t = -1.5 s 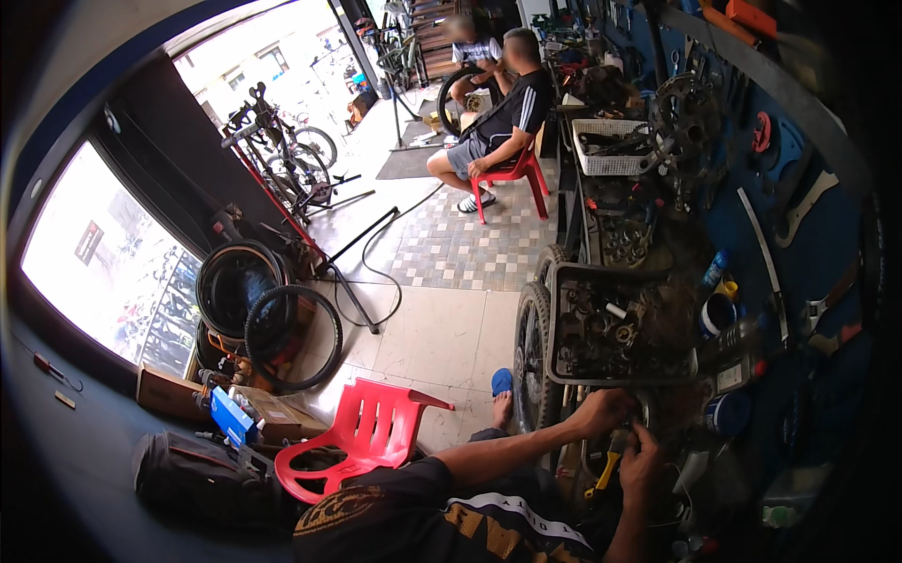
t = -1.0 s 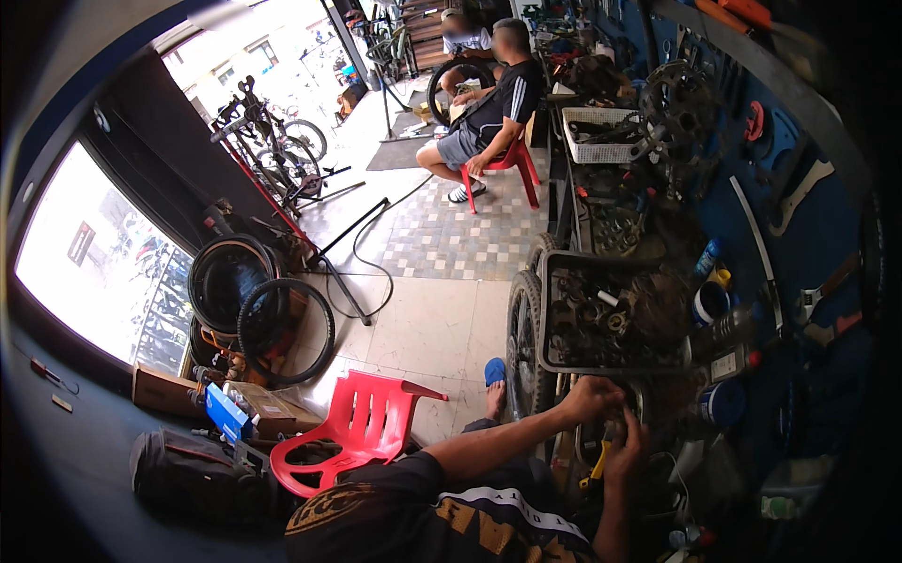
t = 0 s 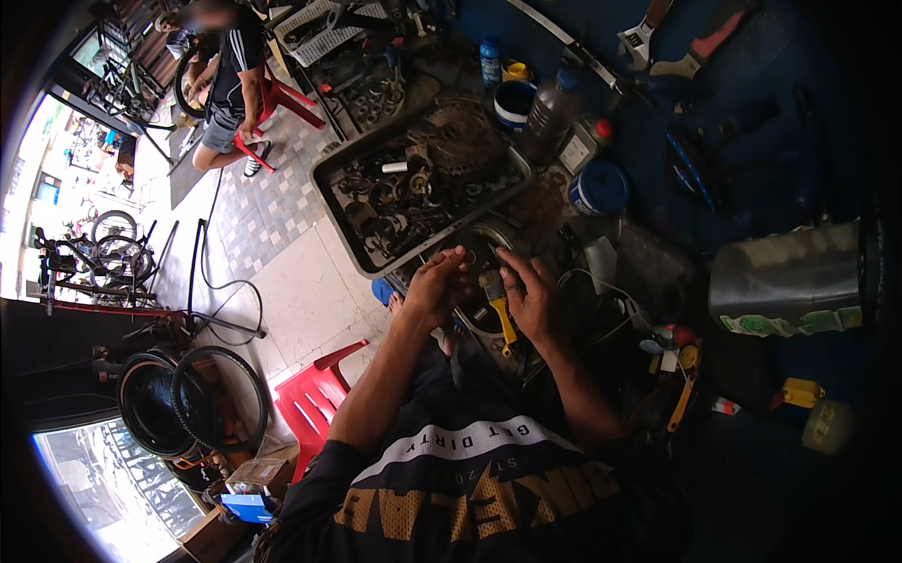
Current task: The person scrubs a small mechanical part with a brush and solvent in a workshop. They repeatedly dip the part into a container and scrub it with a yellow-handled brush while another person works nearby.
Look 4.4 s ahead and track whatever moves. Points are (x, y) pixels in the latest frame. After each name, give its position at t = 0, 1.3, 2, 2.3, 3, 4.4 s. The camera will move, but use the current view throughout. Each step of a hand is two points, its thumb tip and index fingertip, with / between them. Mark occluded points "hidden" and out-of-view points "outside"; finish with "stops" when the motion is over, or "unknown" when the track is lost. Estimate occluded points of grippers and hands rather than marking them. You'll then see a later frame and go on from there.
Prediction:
left hand: (456, 248)/(460, 253) (457, 263)/(457, 249) (455, 268)/(456, 256) (451, 269)/(450, 258) (450, 256)/(451, 248) (444, 257)/(456, 256)
right hand: (504, 273)/(497, 251) (487, 274)/(479, 256) (486, 276)/(481, 262) (478, 281)/(472, 266) (486, 274)/(476, 251) (482, 274)/(471, 254)

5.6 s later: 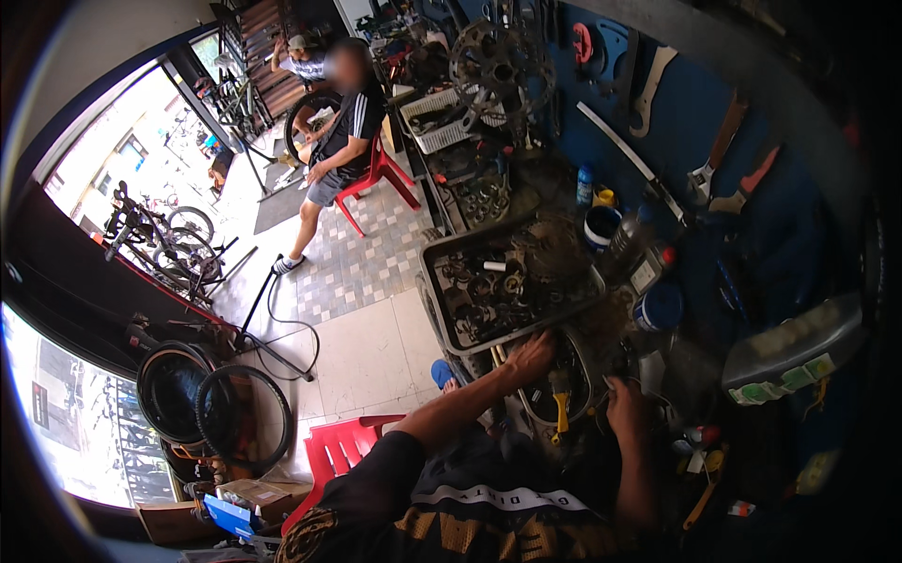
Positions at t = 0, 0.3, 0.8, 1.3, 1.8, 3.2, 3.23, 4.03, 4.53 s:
yellow-handled brush: (561, 398) (561, 398) (560, 399) (588, 377) (599, 371) (599, 387) (598, 386) (588, 371) (550, 403)
left hand: (544, 357)/(554, 338) (546, 359)/(549, 346) (549, 363)/(551, 350) (536, 351)/(539, 341) (531, 361)/(534, 352) (532, 362)/(535, 357) (533, 361)/(537, 357) (533, 362)/(536, 349) (537, 356)/(541, 346)
right hand: (612, 393)/(611, 378) (600, 395)/(607, 377) (550, 425)/(569, 396) (553, 380)/(563, 368) (556, 350)/(559, 358) (550, 382)/(558, 372) (552, 378)/(560, 369) (560, 364)/(563, 363) (553, 393)/(560, 387)

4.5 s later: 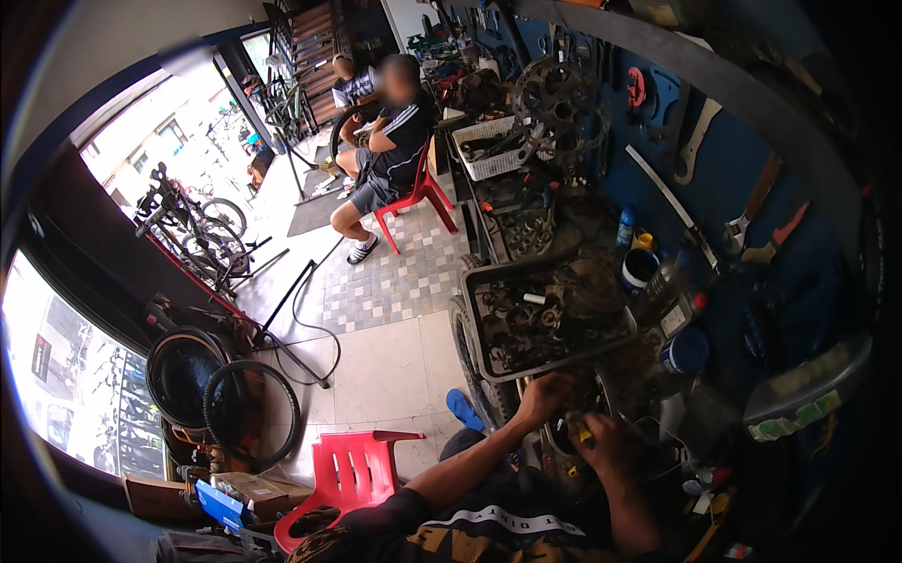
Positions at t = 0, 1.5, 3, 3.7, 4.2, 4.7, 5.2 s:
yellow-handled brush: (584, 432) (610, 418) (604, 428) (601, 411) (590, 420) (587, 429) (601, 412)
small dark mechanical part: (574, 391) (577, 399) (580, 406) (572, 391) (566, 399) (560, 404) (573, 396)
right hand: (575, 426)/(583, 421) (592, 412)/(596, 406) (589, 420)/(593, 415) (587, 401)/(587, 401) (579, 411)/(585, 406) (576, 419)/(581, 415) (592, 400)/(593, 399)

